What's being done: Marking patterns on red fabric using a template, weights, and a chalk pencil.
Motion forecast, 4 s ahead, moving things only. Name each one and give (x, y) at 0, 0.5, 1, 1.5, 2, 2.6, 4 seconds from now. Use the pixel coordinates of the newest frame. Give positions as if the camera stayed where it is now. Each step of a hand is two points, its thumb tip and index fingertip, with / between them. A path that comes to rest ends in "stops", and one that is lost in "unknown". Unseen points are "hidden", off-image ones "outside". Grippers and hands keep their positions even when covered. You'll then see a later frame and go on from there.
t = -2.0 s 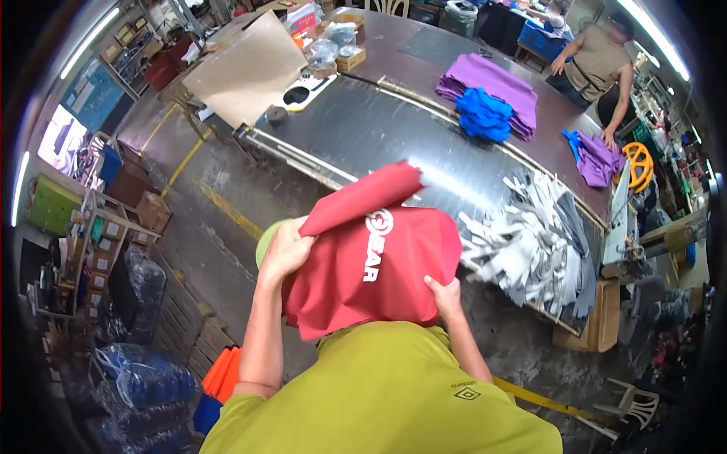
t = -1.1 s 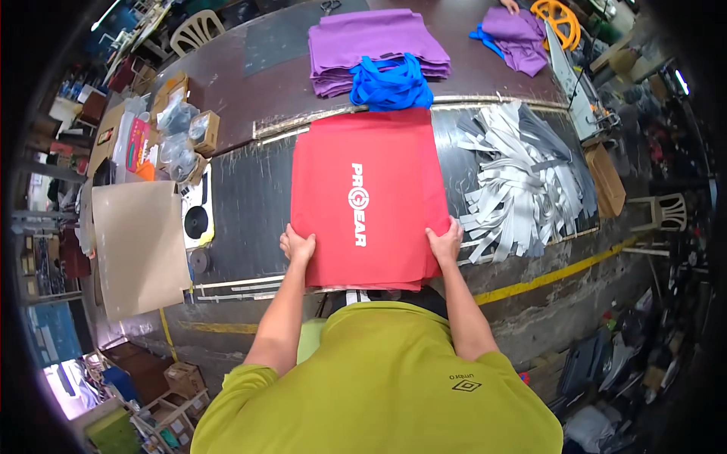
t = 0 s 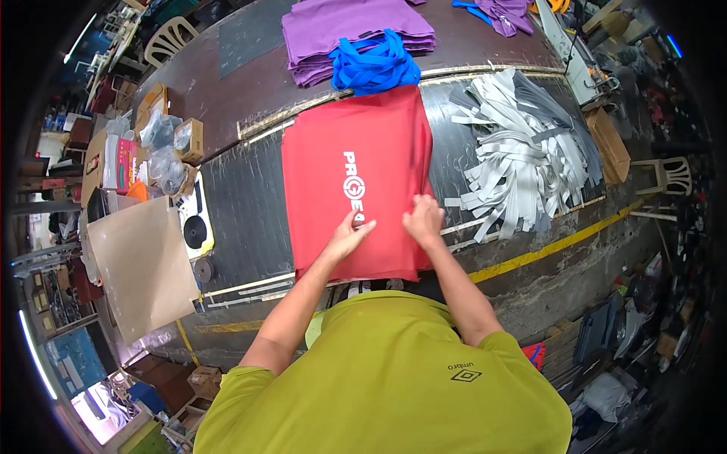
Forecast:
stack of red printed fabric panels: (357, 182) (347, 191) (341, 197) (340, 201) (302, 210) (318, 198) (568, 114)
left hand: (375, 222)/(357, 210) (269, 212)/(267, 209) (261, 218)/(262, 215) (267, 228)/(264, 227) (162, 236)/(157, 233) (201, 222)/(195, 212) (427, 232)/(426, 203)
right hand: (407, 212)/(416, 201) (416, 217)/(440, 203) (394, 212)/(401, 202) (293, 271)/(283, 252) (407, 224)/(436, 205) (373, 243)/(386, 207) (518, 219)/(531, 215)

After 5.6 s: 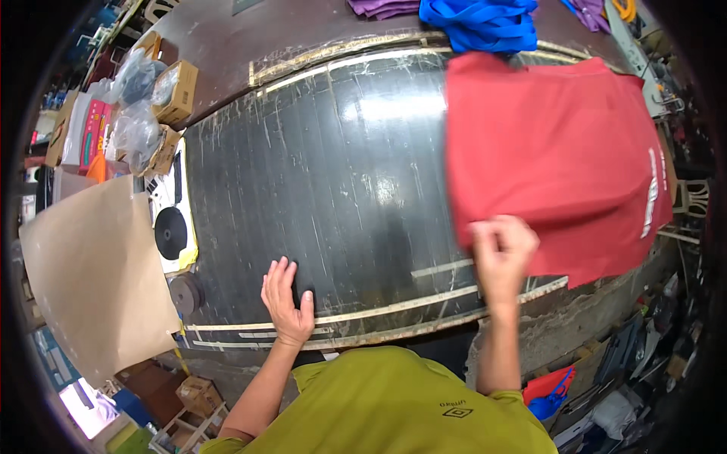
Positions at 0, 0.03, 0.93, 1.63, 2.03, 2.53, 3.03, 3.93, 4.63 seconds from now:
single red printed fabric panel: (551, 170) (540, 174) (425, 238) (437, 187) (422, 222) (516, 245) stops
beige paper template: (100, 272) (100, 272) (100, 272) (100, 272) (100, 272) (100, 272) (96, 390) (363, 135) (355, 191)
left hand: (307, 292)/(291, 264) (306, 291)/(288, 262) (318, 248)/(294, 216) (352, 222)/(325, 186) (341, 231)/(310, 197) (60, 317)/(44, 332) (68, 388)/(60, 379) (219, 195)/(221, 196) (246, 261)/(236, 241)
right hand: (501, 231)/(503, 235) (465, 244)/(469, 242) (569, 234)/(593, 240) (604, 232)/(606, 242) (552, 209)/(584, 205) unknown

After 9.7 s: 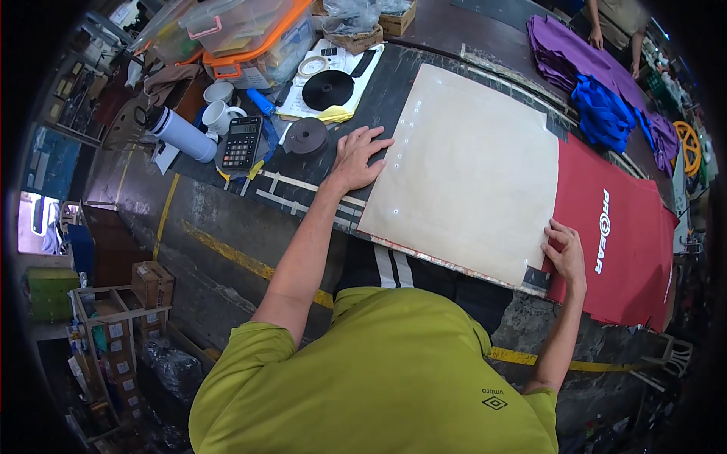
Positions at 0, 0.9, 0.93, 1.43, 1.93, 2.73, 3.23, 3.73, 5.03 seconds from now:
gray disc weight: (306, 135) (306, 135) (306, 135) (306, 135) (306, 135) (306, 135) (306, 135) (306, 135) (533, 188)

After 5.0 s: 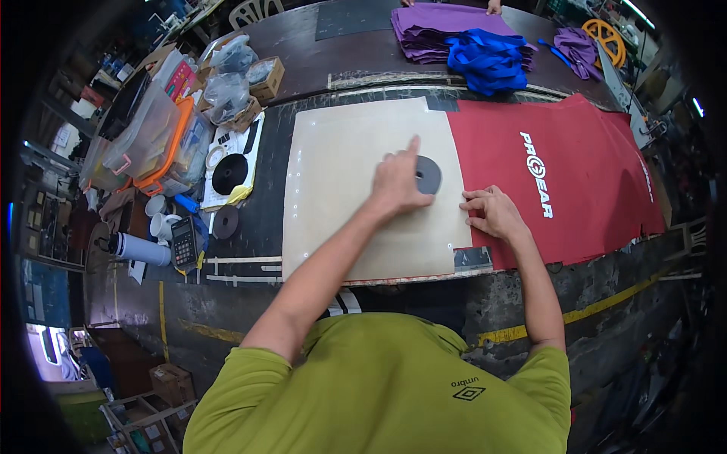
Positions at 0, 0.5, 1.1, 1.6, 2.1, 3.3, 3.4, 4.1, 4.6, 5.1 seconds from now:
gray disc weight: (226, 221) (226, 221) (226, 226) (338, 135) stops
white chalk pencil: hidden hidden hidden hidden hidden (467, 247) (464, 245) (446, 232) (320, 251) (322, 252)
left hand: (427, 196)/(411, 138) (413, 195)/(394, 148) (256, 216)/(227, 193) (355, 145)/(334, 117) (231, 216)/(220, 212) (426, 293)/(441, 255) (425, 294)/(442, 256) (406, 302)/(412, 256) (325, 312)/(312, 272) (321, 300)/(312, 270)
right hand: (473, 223)/(465, 205) (476, 221)/(469, 204) (478, 223)/(470, 204) (480, 224)/(470, 206) (481, 225)/(473, 203) (469, 250)/(468, 242) (467, 248)/(465, 240) (445, 237)/(441, 230) (324, 254)/(320, 249) (326, 252)/(323, 248)

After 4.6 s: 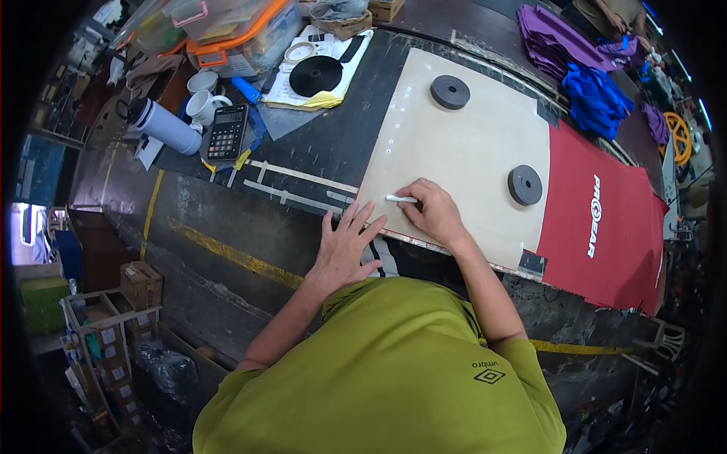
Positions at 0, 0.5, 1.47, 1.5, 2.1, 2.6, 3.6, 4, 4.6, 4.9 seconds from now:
white chalk pencil: (401, 199) (401, 200) (399, 151) (397, 149) (404, 142) (400, 148) (408, 122) (417, 109) (416, 106) (405, 101)
left hand: (378, 264)/(383, 217) (381, 250)/(383, 215) (379, 184)/(385, 168) (379, 184)/(386, 167) (380, 184)/(388, 162) unknown
right hand: (404, 204)/(402, 196) (406, 202)/(403, 196) (408, 153)/(404, 147) (409, 153)/(404, 147) (409, 144)/(403, 137) (405, 150)/(400, 144) (412, 125)/(407, 119) (417, 114)/(415, 110) (416, 109)/(415, 105) (406, 104)/(405, 99)

